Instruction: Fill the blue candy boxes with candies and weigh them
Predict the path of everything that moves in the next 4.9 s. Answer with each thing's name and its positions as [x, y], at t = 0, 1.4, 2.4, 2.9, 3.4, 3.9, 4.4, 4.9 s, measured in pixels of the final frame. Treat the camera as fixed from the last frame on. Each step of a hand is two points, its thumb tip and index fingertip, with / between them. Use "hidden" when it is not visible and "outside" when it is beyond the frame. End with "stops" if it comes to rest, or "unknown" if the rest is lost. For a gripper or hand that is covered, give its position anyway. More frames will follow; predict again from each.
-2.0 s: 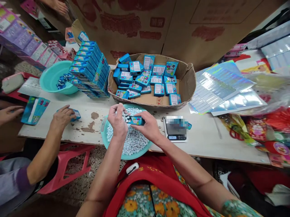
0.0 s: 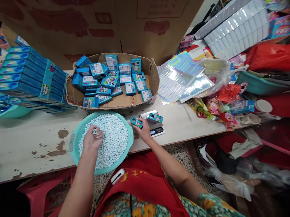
blue candy box: [155, 118] [115, 130] [156, 117] stops
blue candy box: [91, 102] [91, 102] [91, 102] [90, 98] [109, 117] [134, 142] [179, 132] [177, 126]
left hand: [93, 125]/[95, 128] [77, 118]/[91, 128] [102, 123]/[102, 124] [103, 101]/[95, 97] unknown
right hand: [136, 126]/[140, 120] [114, 135]/[117, 126] [144, 130]/[147, 122] [143, 130]/[143, 124] [146, 133]/[145, 127] [140, 151]/[141, 140] [179, 136]/[183, 134] [168, 128]/[179, 122]

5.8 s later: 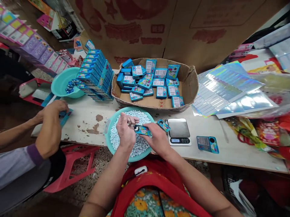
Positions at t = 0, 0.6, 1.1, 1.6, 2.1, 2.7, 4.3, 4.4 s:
blue candy box: [163, 126] [163, 126] [163, 124] [185, 124] [188, 124] [188, 124] hidden [84, 125]
blue candy box: [142, 130] [136, 128] [95, 119] stops
blue candy box: [208, 144] [208, 144] [208, 144] [208, 144] [208, 144] [208, 144] [213, 141] [212, 137]
left hand: [122, 112]/[128, 122] [136, 131]/[135, 121] [98, 117]/[93, 115] [127, 120]/[124, 116] [140, 120]/[138, 118] [144, 121]/[142, 120] unknown
right hand: [141, 134]/[142, 126] [140, 132]/[143, 121] [162, 126]/[164, 122] [184, 125]/[187, 120] [205, 137]/[209, 132] [203, 139]/[205, 135] [209, 137]/[221, 141] [210, 135]/[223, 137]

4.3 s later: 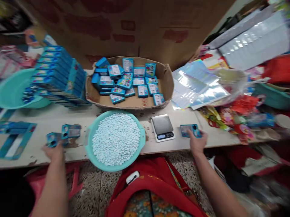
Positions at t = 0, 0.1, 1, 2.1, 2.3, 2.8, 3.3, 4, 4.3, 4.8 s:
blue candy box: [191, 131] [190, 128] [127, 135] [116, 133] [116, 135] [117, 134] [116, 132] [129, 133] [130, 132] [116, 135]
right hand: [187, 129]/[197, 130] [187, 127]/[198, 127] [120, 142]/[123, 133] [107, 142]/[111, 131] [108, 141]/[113, 130] [107, 141]/[111, 130] [107, 141]/[111, 130] [121, 140]/[125, 128] [123, 138]/[127, 128] [108, 145]/[111, 134]

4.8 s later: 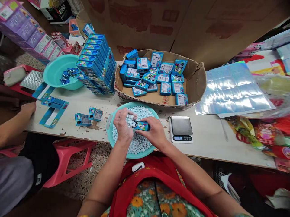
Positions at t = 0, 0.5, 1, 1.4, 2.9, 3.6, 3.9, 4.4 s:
blue candy box: [140, 125] [142, 128] [143, 126] [158, 127] [189, 126] stops
blue candy box: [150, 76] [150, 76] [150, 76] [150, 76] [148, 143] [149, 126] [142, 127] [141, 127]
left hand: [126, 110]/[128, 115] [129, 109]/[132, 115] [136, 108]/[136, 113] [134, 106]/[132, 112] [140, 115]/[136, 111] [134, 114]/[133, 117] [125, 112]/[127, 117] [128, 109]/[132, 117]
right hand: [136, 132]/[140, 123] [138, 132]/[143, 123] [140, 130]/[145, 122] [158, 132]/[162, 123] [162, 149]/[163, 140] [149, 132]/[153, 125] [137, 134]/[139, 126] [141, 133]/[141, 125]

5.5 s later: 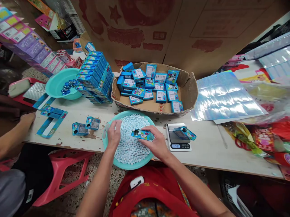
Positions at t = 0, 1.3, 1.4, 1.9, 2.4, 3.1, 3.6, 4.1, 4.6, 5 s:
blue candy box: [142, 134] [135, 132] [136, 133] [135, 132] [150, 134] [224, 158] [231, 160] [230, 159] [223, 156] [223, 157]
left hand: [120, 122]/[123, 123] [120, 113]/[123, 120] [119, 113]/[124, 120] [124, 113]/[126, 121] [117, 114]/[122, 117] [194, 126]/[190, 129] [192, 130]/[188, 126] [193, 123]/[188, 125] [143, 125]/[140, 127] [141, 126]/[141, 126]
right hand: [140, 139]/[143, 131] [133, 137]/[134, 129] [133, 137]/[135, 129] [131, 135]/[133, 127] [147, 140]/[150, 131] [220, 159]/[225, 155] [229, 160]/[232, 157] [227, 159]/[230, 157] [221, 158]/[225, 154] [220, 158]/[224, 154]

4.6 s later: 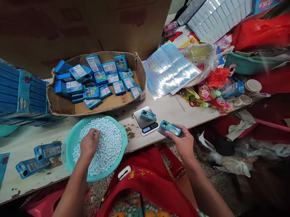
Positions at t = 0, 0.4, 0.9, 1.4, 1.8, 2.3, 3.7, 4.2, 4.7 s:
blue candy box: [170, 129] [171, 129] [176, 129] [178, 129] [174, 129] [177, 128] [173, 130] [176, 130] [181, 130]
left hand: [100, 131]/[98, 134] [98, 133]/[99, 133] [144, 114]/[147, 114] [104, 128]/[101, 127] [92, 136]/[91, 134] [142, 116]/[144, 117] [94, 133]/[93, 131] [138, 118]/[136, 120] [148, 117]/[146, 113]
right hand: [168, 131]/[172, 125] [168, 132]/[172, 125] [172, 130]/[177, 125] [175, 131]/[180, 125] [171, 131]/[176, 125] [174, 130]/[179, 124] [170, 131]/[175, 126] [174, 132]/[178, 126] [177, 132]/[181, 126]

